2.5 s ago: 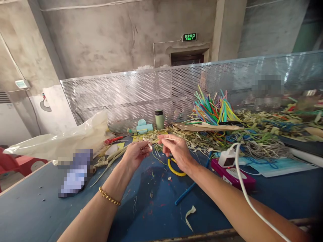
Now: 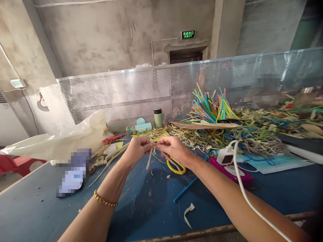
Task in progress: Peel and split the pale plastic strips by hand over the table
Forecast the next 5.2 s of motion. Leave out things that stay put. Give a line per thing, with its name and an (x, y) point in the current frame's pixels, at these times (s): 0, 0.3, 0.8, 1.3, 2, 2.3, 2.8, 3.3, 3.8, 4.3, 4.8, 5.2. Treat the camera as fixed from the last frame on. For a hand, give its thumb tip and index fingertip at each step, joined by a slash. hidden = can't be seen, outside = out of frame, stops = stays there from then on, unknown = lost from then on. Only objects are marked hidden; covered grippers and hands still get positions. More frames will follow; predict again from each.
right hand: (157, 146)/(158, 148) (158, 146)/(157, 149) (155, 147)/(154, 146) (154, 150)/(157, 154) (155, 148)/(158, 154) (155, 149)/(157, 154) (153, 147)/(155, 149) (152, 149)/(159, 153) (152, 149)/(158, 153) (153, 146)/(155, 140) (158, 147)/(160, 145) (160, 147)/(157, 144)

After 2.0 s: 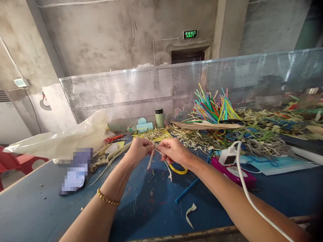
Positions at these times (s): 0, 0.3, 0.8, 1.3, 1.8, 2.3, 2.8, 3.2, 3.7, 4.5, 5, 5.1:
left hand: (157, 146)/(154, 153) (156, 146)/(154, 152) (155, 147)/(152, 153) (156, 148)/(153, 153) (157, 147)/(155, 152) (153, 145)/(151, 151) (154, 145)/(152, 151) (153, 145)/(152, 151) (156, 147)/(156, 152) (155, 143)/(155, 146) (153, 142)/(151, 145) (152, 142)/(151, 144)
right hand: (157, 148)/(159, 154) (157, 149)/(159, 154) (154, 147)/(156, 149) (153, 148)/(160, 153) (153, 149)/(160, 153) (154, 146)/(156, 140) (159, 147)/(162, 145) (161, 147)/(159, 144) (163, 146)/(161, 143) (160, 142)/(165, 149) (160, 150)/(162, 154) (159, 152)/(162, 152)

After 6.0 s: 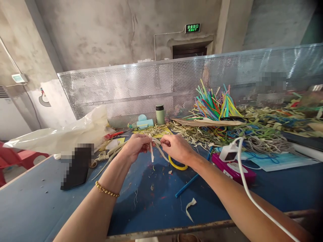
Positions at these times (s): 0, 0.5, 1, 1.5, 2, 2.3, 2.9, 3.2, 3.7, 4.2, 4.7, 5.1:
left hand: (155, 139)/(152, 144) (156, 140)/(155, 145) (153, 136)/(152, 140) (153, 137)/(151, 140) (154, 137)/(151, 143) (154, 139)/(152, 143) (160, 142)/(155, 149) (159, 142)/(154, 149) (156, 138)/(153, 144) (155, 136)/(152, 142) (156, 138)/(154, 144) (160, 143)/(156, 149)
right hand: (164, 144)/(162, 146) (159, 142)/(161, 143) (161, 142)/(159, 138) (160, 142)/(159, 146) (158, 142)/(158, 147) (157, 142)/(155, 146) (162, 140)/(158, 141) (162, 139)/(160, 142) (160, 142)/(160, 143) (159, 143)/(156, 148) (161, 140)/(158, 143) (161, 141)/(161, 143)

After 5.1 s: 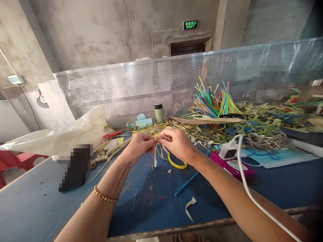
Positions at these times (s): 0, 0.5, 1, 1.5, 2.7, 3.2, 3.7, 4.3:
left hand: (158, 142)/(155, 148) (162, 140)/(157, 150) (162, 141)/(157, 150) (159, 141)/(157, 149) (165, 145)/(158, 150) (165, 149)/(159, 154) (156, 139)/(154, 142) (157, 141)/(156, 143)
right hand: (159, 140)/(160, 141) (160, 141)/(160, 142) (160, 141)/(160, 142) (159, 141)/(161, 142) (162, 143)/(161, 144) (161, 138)/(163, 140) (164, 132)/(168, 142) (167, 139)/(161, 136)

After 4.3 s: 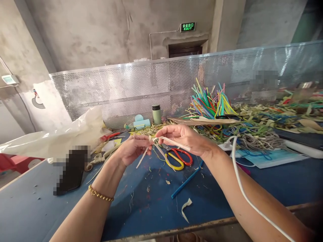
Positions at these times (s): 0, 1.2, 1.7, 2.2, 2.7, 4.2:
pale split plastic strip: (153, 141) (154, 143) (154, 144) (154, 148) (164, 156) (155, 140)
left hand: (154, 143)/(153, 144) (158, 145)/(155, 148) (158, 147)/(155, 150) (158, 150)/(158, 154) (166, 167)/(166, 170) (159, 137)/(154, 150)
right hand: (163, 141)/(158, 138) (157, 141)/(157, 145) (156, 141)/(157, 145) (156, 144)/(155, 147) (155, 140)/(155, 139) (159, 139)/(161, 144)

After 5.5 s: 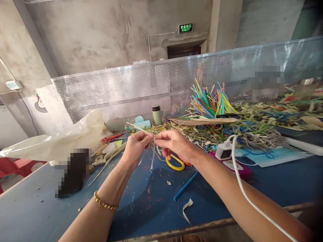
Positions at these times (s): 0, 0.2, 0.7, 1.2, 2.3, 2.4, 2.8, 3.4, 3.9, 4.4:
left hand: (156, 135)/(153, 142) (155, 133)/(154, 140) (155, 133)/(154, 142) (155, 134)/(153, 142) (156, 133)/(153, 137) (155, 132)/(153, 137) (159, 140)/(159, 144) (160, 141)/(159, 146) (155, 135)/(155, 136) (154, 134)/(154, 136)
right hand: (153, 142)/(155, 145) (154, 143)/(158, 144) (155, 141)/(157, 143) (155, 135)/(157, 134) (154, 139)/(155, 143) (155, 140)/(155, 143) (157, 137)/(157, 139) (156, 134)/(157, 139) (154, 141)/(159, 149) (154, 142)/(161, 150)

